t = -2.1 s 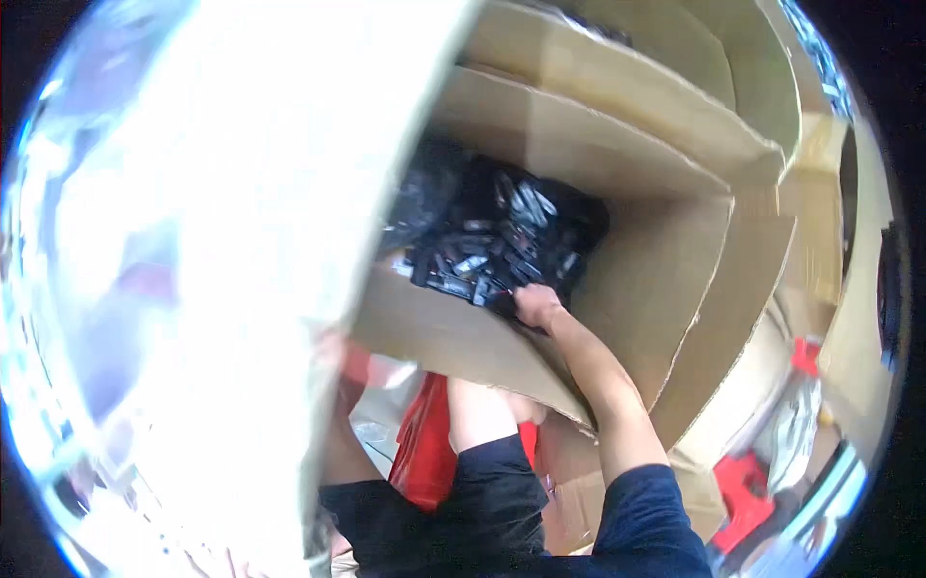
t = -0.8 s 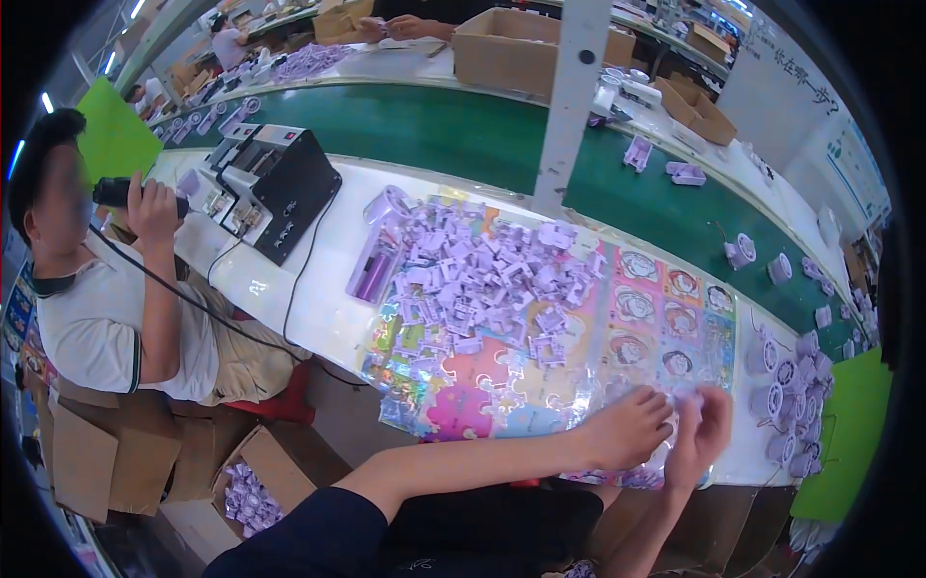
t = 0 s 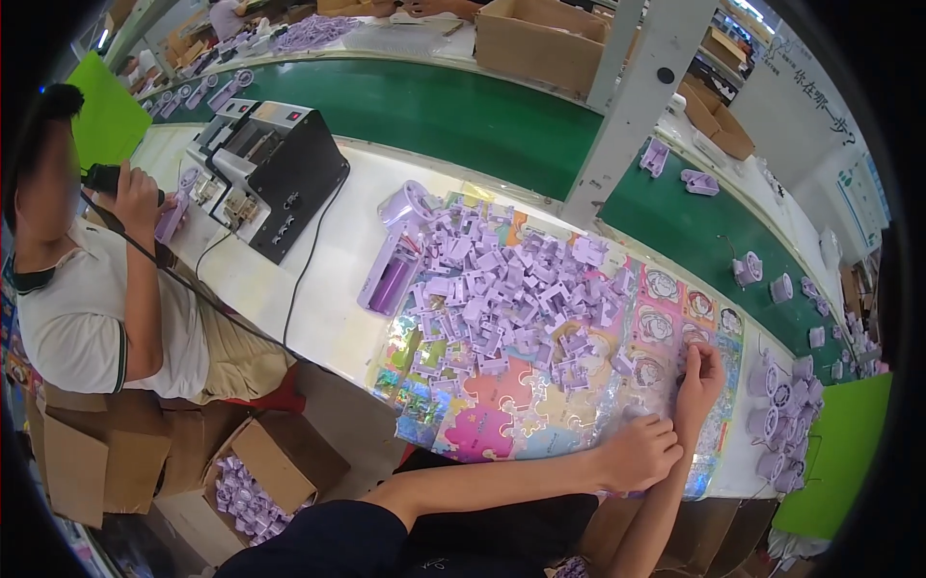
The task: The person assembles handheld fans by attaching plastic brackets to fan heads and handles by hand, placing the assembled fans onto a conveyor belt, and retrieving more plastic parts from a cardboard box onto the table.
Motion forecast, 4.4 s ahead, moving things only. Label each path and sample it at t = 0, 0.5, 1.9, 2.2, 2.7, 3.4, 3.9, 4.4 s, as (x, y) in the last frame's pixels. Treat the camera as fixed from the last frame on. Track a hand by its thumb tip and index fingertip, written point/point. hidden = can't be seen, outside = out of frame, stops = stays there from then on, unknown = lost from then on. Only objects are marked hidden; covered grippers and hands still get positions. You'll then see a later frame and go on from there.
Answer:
purple handheld fan with exposed battery: (398, 249) (403, 242) (732, 480) (730, 548) (761, 551) hidden hidden hidden
left hand: (661, 467)/(662, 456) (400, 245)/(377, 233) (733, 478)/(730, 479) (740, 474)/(729, 472) (725, 471)/(720, 471) (732, 481)/(724, 480) (729, 479)/(719, 477) (680, 468)/(690, 459)
right hand: (693, 347)/(690, 347) (696, 347)/(692, 345) (701, 507)/(728, 492) (720, 555)/(732, 551) (775, 541)/(780, 537) (772, 532)/(772, 524) (755, 532)/(756, 530) (653, 417)/(662, 390)

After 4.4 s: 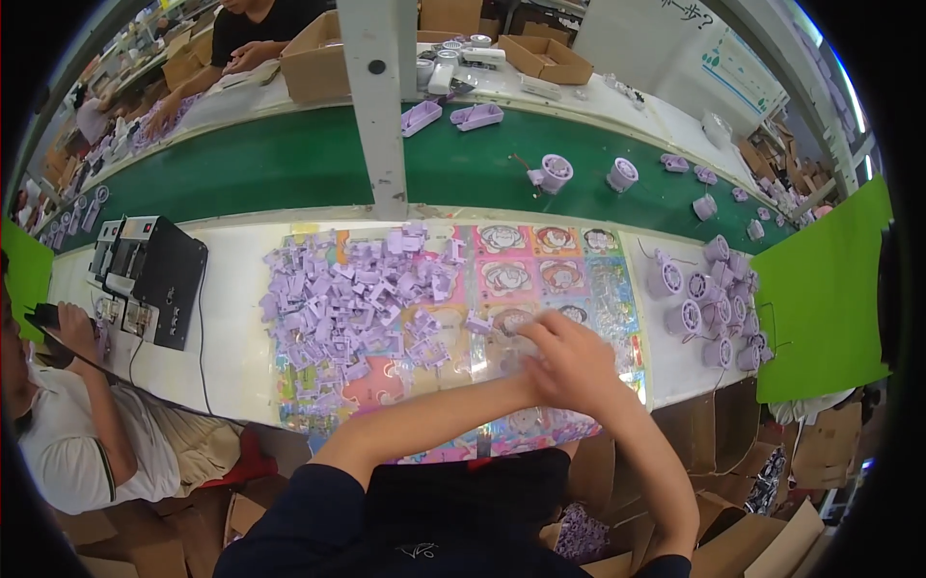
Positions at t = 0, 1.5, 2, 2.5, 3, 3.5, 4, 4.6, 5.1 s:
purple fan handle shell: (420, 117) (515, 120) (483, 131) (510, 295) stops
purple fan handle shell: (476, 116) (534, 125) (519, 129) (540, 275) stops
purple fan head with wires: (554, 172) (554, 172) (554, 172) (554, 172) (507, 175) (640, 316) (613, 375) (606, 377) (569, 357)
small purple plastic bracket: hidden hidden hidden hidden hidden hidden hidden (442, 317) (629, 352)
left hand: (610, 394)/(616, 382) (668, 411)/(674, 398) (620, 374)/(618, 371) (609, 395)/(611, 387) (591, 396)/(595, 390) (609, 370)/(611, 317) (612, 380)/(617, 358) (609, 398)/(627, 355) (589, 364)/(597, 354)
right hand: (536, 362)/(530, 335) (484, 151)/(486, 134) (521, 176)/(501, 150) (553, 315)/(531, 284) (513, 191)/(492, 162) (615, 307)/(647, 289) (488, 337)/(489, 310) (454, 331)/(459, 307) (630, 364)/(640, 349)

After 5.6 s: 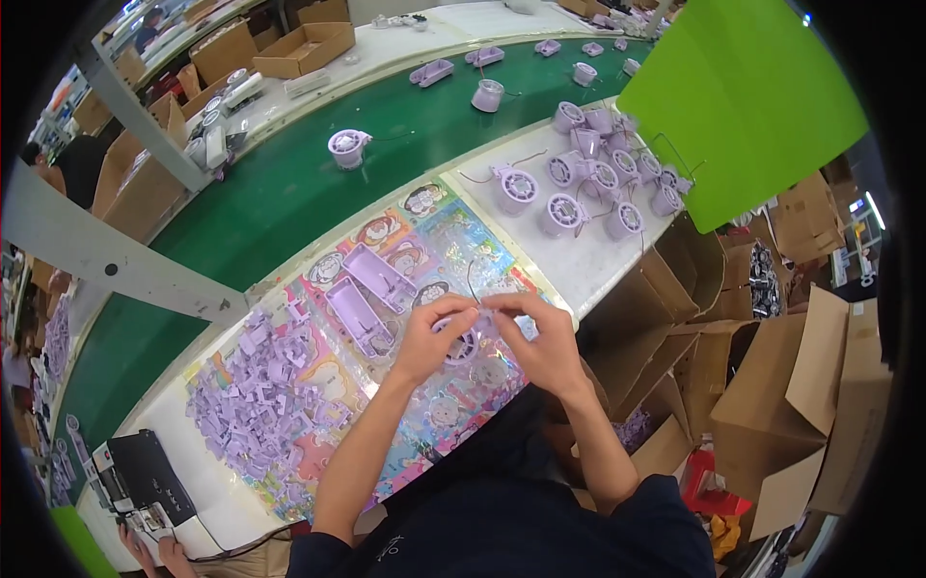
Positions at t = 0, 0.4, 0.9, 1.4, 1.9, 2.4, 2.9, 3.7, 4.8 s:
purple fan handle shell: (359, 318) (359, 318) (359, 318) (359, 318) (384, 336) (407, 360) (394, 362) (228, 249) (199, 265)
purple fan head with wires: (459, 342) (442, 341) (446, 340) (493, 327) (505, 332) (470, 342) (452, 341) (213, 198) (192, 221)
purple fan head with wires: (347, 147) (347, 147) (347, 147) (347, 147) (347, 147) (347, 147) (347, 147) (347, 147) (277, 182)
small purple plastic bracket: (485, 321) (459, 306) (465, 312) (469, 325) (473, 339) (431, 353) (419, 354) (214, 223) (198, 243)
left hand: (472, 314)/(478, 309) (459, 321)/(464, 319) (455, 322)/(456, 322) (331, 344)/(356, 306) (377, 345)/(381, 310) (422, 378)/(408, 331) (417, 363)/(409, 330) (233, 225)/(227, 230) (304, 191)/(286, 171)
right hand: (501, 316)/(491, 298) (466, 311)/(464, 291) (469, 324)/(466, 306) (480, 306)/(490, 279) (497, 355)/(502, 304) (467, 359)/(467, 307) (465, 354)/(438, 307) (395, 406)/(394, 394) (456, 338)/(450, 322)

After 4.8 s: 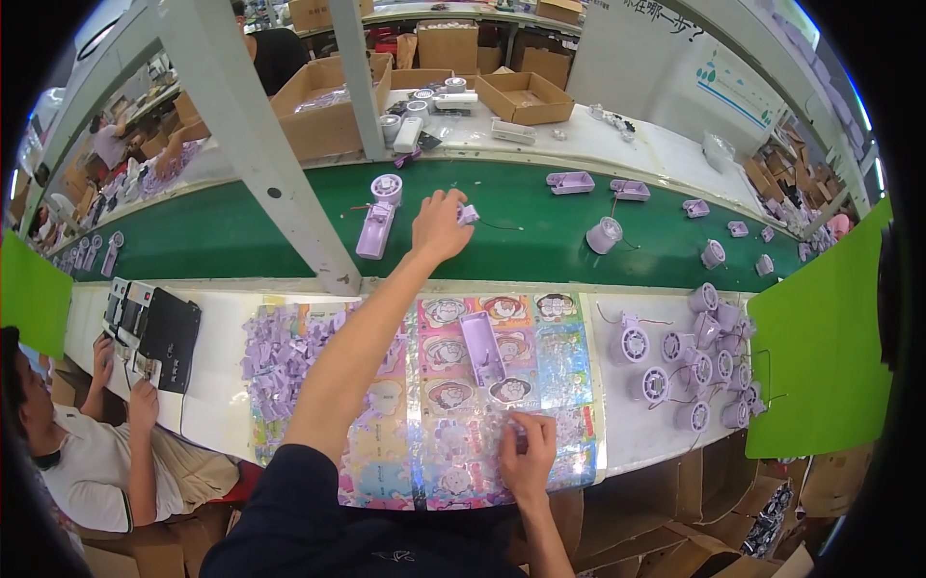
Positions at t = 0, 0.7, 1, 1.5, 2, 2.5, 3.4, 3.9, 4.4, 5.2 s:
purple fan handle shell: (482, 347) (482, 347) (482, 347) (482, 347) (482, 347) (486, 370) (462, 401) (424, 301) (406, 234) (385, 231)
purple fan head with wires: (456, 214) (480, 453) (466, 473) (483, 448) (501, 437) (518, 436) (516, 423) (490, 270) (419, 190) (398, 190)
purple fan head with wires: (603, 234) (603, 234) (603, 234) (603, 234) (603, 234) (603, 234) (603, 234) (603, 234) (603, 234) (557, 221)
small purple plastic bracket: (515, 425) (502, 428) (496, 443) (504, 419) (516, 411) (506, 409) (485, 406) (457, 282) (413, 211) (392, 212)
small purple plastic bracket: hidden hidden hidden hidden hidden hidden hidden hidden (508, 386) (555, 378)
left hand: (467, 229)/(462, 202) (478, 443)/(493, 417) (475, 455)/(481, 443) (493, 438)/(489, 418) (487, 441)/(510, 411) (468, 374)/(499, 347) (471, 417)/(486, 393) (455, 292)/(464, 270) (405, 211)/(399, 215) (547, 251)/(556, 230)
right hand: (508, 429)/(514, 415) (499, 436)/(505, 415) (492, 453)/(498, 433) (493, 456)/(510, 430) (489, 441)/(519, 407) (503, 447)/(526, 400) (514, 433)/(503, 395) (408, 416)/(424, 388) (503, 396)/(512, 377) (550, 386)/(562, 370)

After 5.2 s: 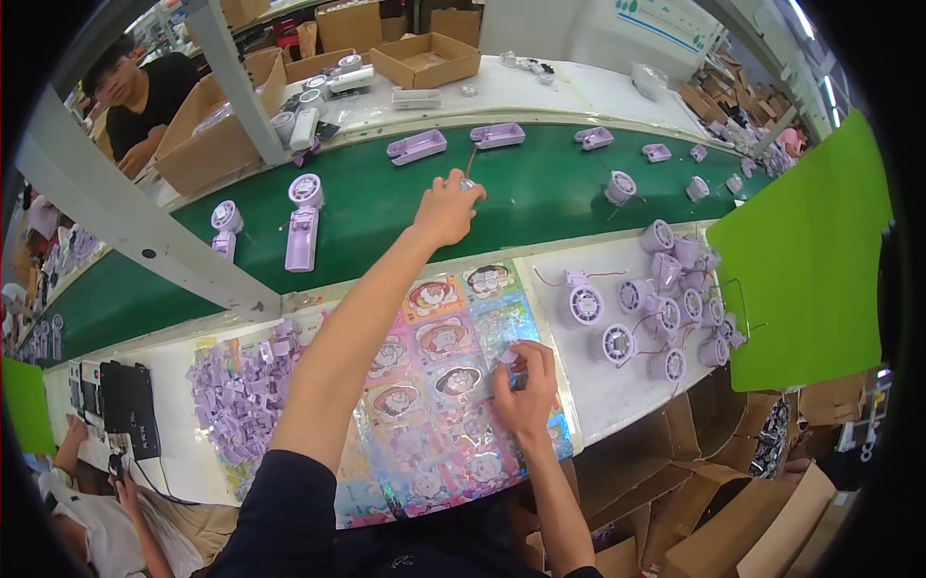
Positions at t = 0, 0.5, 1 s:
purple fan head with wires: (463, 192) (430, 372) (411, 437)
small purple plastic bracket: (508, 355) (514, 355) (454, 402)
left hand: (476, 217)/(482, 193) (434, 337)/(428, 296) (418, 396)/(426, 377)
right hand: (505, 364)/(514, 346) (511, 360)/(518, 347) (463, 405)/(455, 380)

